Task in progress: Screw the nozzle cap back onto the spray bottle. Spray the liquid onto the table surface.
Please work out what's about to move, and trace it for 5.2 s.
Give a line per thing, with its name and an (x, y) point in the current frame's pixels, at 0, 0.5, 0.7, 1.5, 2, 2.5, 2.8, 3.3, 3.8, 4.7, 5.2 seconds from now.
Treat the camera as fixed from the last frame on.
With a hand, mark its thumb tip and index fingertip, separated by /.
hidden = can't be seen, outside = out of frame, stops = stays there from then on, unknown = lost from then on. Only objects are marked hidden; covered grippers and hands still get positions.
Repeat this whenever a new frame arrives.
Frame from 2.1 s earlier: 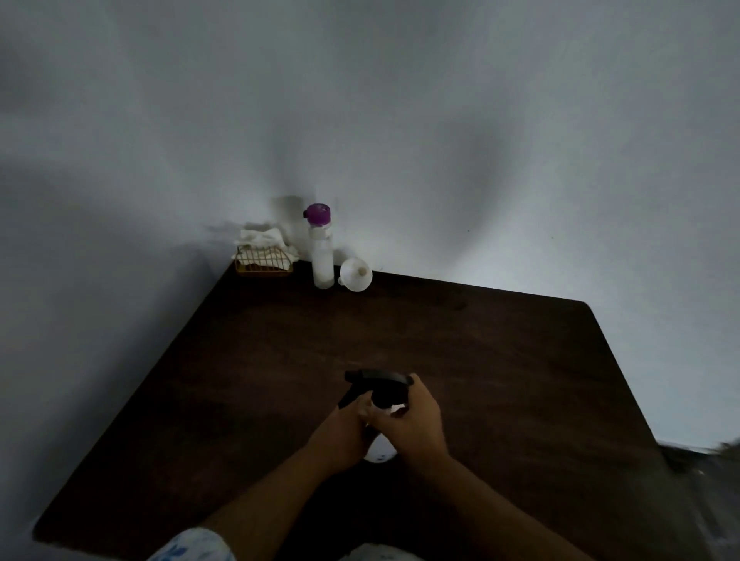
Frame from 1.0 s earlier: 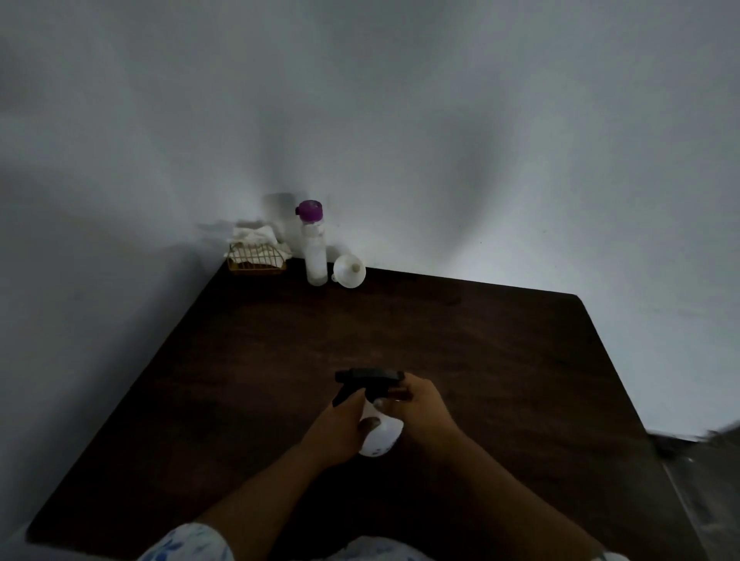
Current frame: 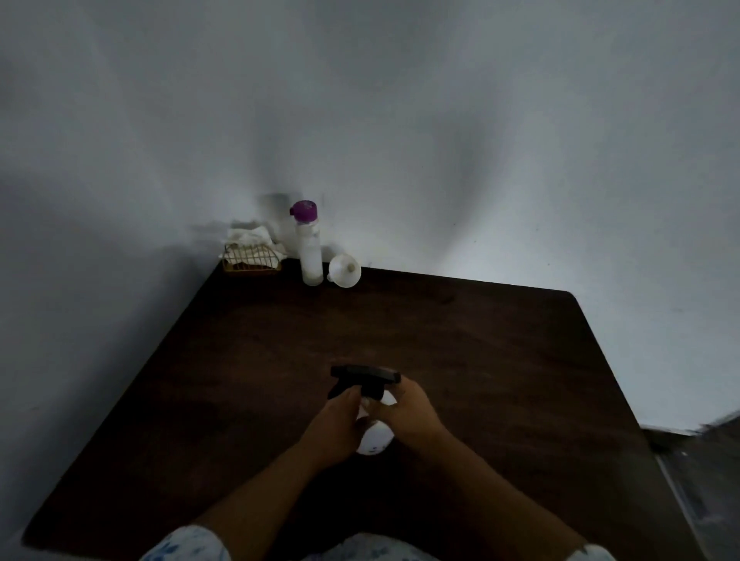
white spray bottle with black trigger nozzle: (372, 414) (372, 413) (373, 414) (376, 412) (373, 413) (372, 411) (371, 407) (372, 407) (371, 413) (398, 461) (477, 498)
left hand: (376, 411)/(377, 387) (369, 411)/(370, 386) (374, 413)/(371, 385) (376, 413)/(372, 385) (375, 412)/(373, 382) (375, 408)/(375, 385) (378, 400)/(380, 380) (366, 400)/(370, 377) (379, 423)/(369, 375) (363, 430)/(365, 423) (413, 483)/(382, 458)
right hand: (363, 396)/(366, 377) (364, 396)/(367, 391) (357, 400)/(361, 383) (362, 404)/(355, 376) (364, 399)/(367, 375) (360, 396)/(364, 371) (356, 393)/(360, 375) (353, 385)/(362, 376) (344, 393)/(348, 379) (393, 411)/(392, 409) (451, 408)/(435, 432)

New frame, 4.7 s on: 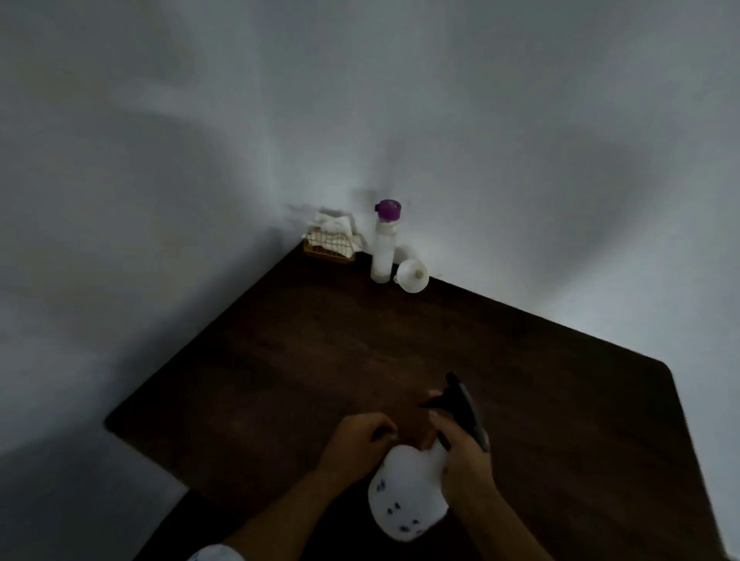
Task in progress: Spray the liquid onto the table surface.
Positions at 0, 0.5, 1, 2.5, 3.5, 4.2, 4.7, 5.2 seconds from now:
white spray bottle with black trigger nozzle: (421, 474) (486, 540) outside outside outside (581, 525) (497, 379) (480, 311)
left hand: (394, 432)/(397, 426) (430, 503)/(405, 468) (431, 497)/(379, 458) outside/(476, 514) (528, 556)/(477, 524) (558, 556)/(520, 467) (512, 416)/(493, 361) (493, 326)/(476, 290)
right hand: (428, 423)/(428, 421) (491, 440)/(466, 459) (472, 484)/(448, 499) (598, 550)/(562, 544) outside (564, 474)/(587, 481) (493, 351)/(509, 337) (488, 297)/(492, 292)

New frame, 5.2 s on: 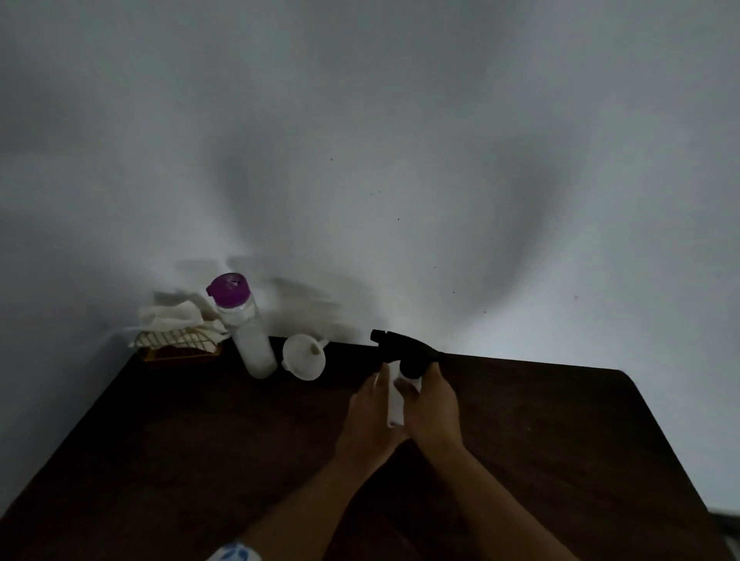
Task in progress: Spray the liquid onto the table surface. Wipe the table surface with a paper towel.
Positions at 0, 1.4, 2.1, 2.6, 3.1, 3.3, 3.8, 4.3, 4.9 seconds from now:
white spray bottle with black trigger nozzle: (400, 390) (401, 358) stops
white paper towel: (171, 316) (171, 316) (153, 317) (158, 322) (183, 313) (182, 313) (176, 290) (211, 448) outside
left hand: (420, 414)/(387, 361) (215, 465)/(192, 416) (115, 451)/(113, 438) (129, 446)/(127, 429) (126, 442)/(128, 426) (128, 446)/(128, 429) (129, 452)/(129, 433) (115, 522)/(100, 488) outside
right hand: (402, 378)/(405, 370) (221, 440)/(243, 397) (150, 315)/(164, 301) (146, 318)/(167, 324) (166, 311)/(170, 314) (168, 316)/(168, 317) (178, 275)/(183, 280) (188, 433)/(213, 414) outside/(200, 556)

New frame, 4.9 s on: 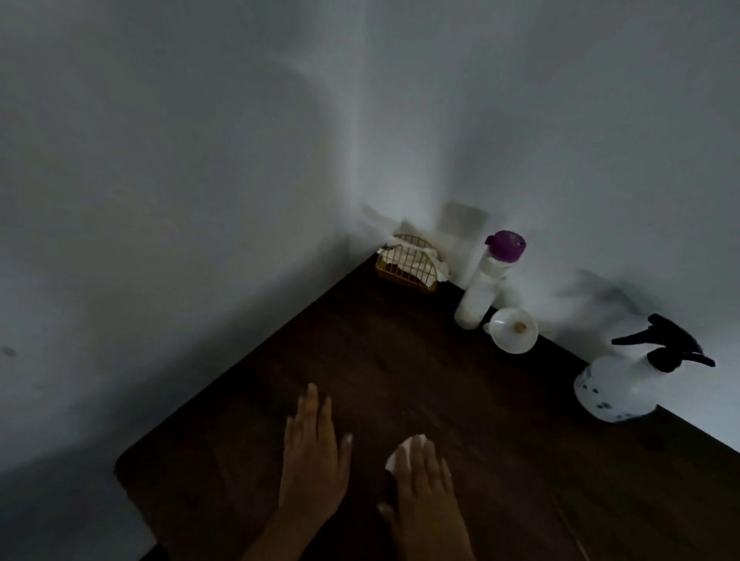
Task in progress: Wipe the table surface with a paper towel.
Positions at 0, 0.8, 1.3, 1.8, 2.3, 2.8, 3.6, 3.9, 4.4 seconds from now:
white paper towel: (409, 458) (351, 445) (438, 394) (393, 337) (296, 391) (483, 431) (425, 508) (432, 485) outside
left hand: (349, 429)/(325, 404) (313, 438)/(300, 408) (313, 434)/(302, 407) (310, 437)/(303, 409) (319, 438)/(301, 408) (321, 439)/(302, 413) (327, 444)/(314, 423) (321, 479)/(309, 455) outside/(390, 549)
right hand: (378, 500)/(407, 435) (336, 514)/(336, 449) (398, 418)/(428, 377) (367, 352)/(380, 323) (289, 418)/(277, 379) (443, 438)/(469, 403) outside/(388, 488) (389, 515)/(403, 448) outside

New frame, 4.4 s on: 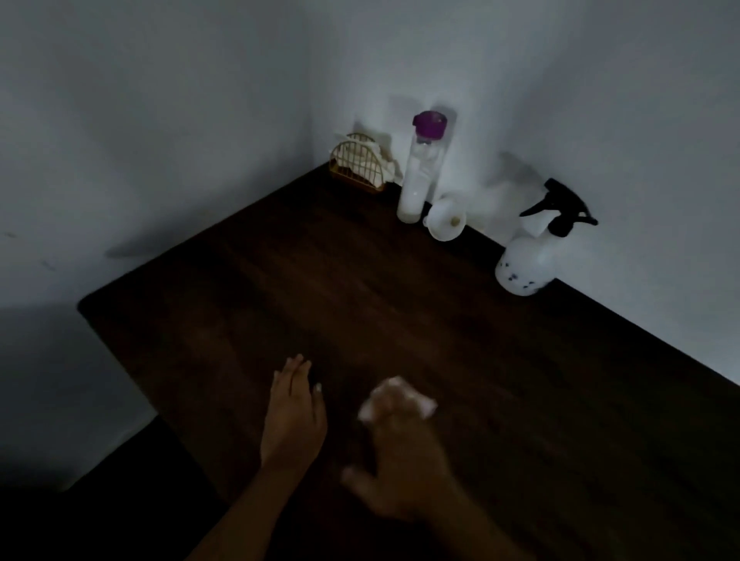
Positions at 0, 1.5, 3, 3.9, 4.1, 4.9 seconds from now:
white paper towel: (397, 401) (470, 464) (502, 550) (618, 425) (423, 386) (339, 276)
left hand: (318, 385)/(306, 369) (368, 450)/(352, 420) (483, 499)/(479, 460) (383, 469)/(379, 431) (366, 432)/(358, 400) (225, 293)/(223, 274)
right hand: (343, 469)/(371, 403) (417, 522)/(446, 447) outside/(456, 534) (561, 414)/(597, 390) (385, 435)/(393, 378) (309, 305)/(321, 275)

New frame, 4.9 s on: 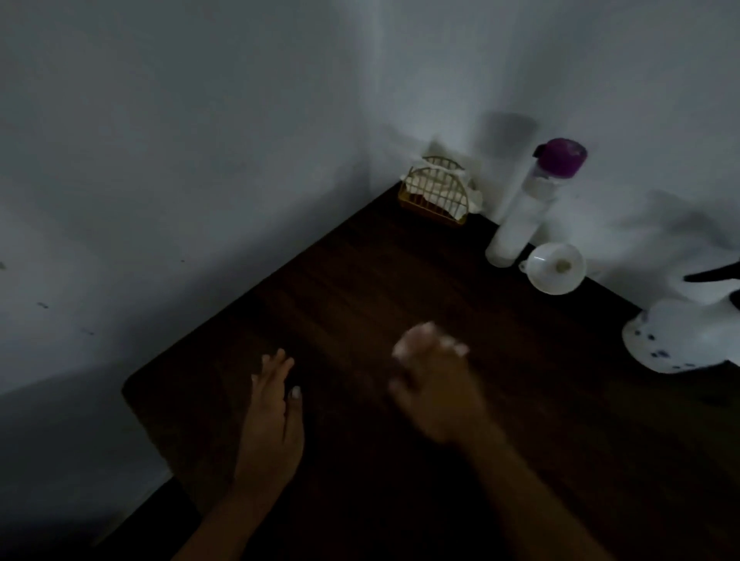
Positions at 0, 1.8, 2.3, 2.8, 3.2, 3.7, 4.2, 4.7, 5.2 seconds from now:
white paper towel: (428, 345) outside outside outside outside hidden outside outside outside
left hand: (297, 381)/(291, 350) outside outside outside outside unknown
right hand: (393, 385)/(402, 339) outside outside outside unknown

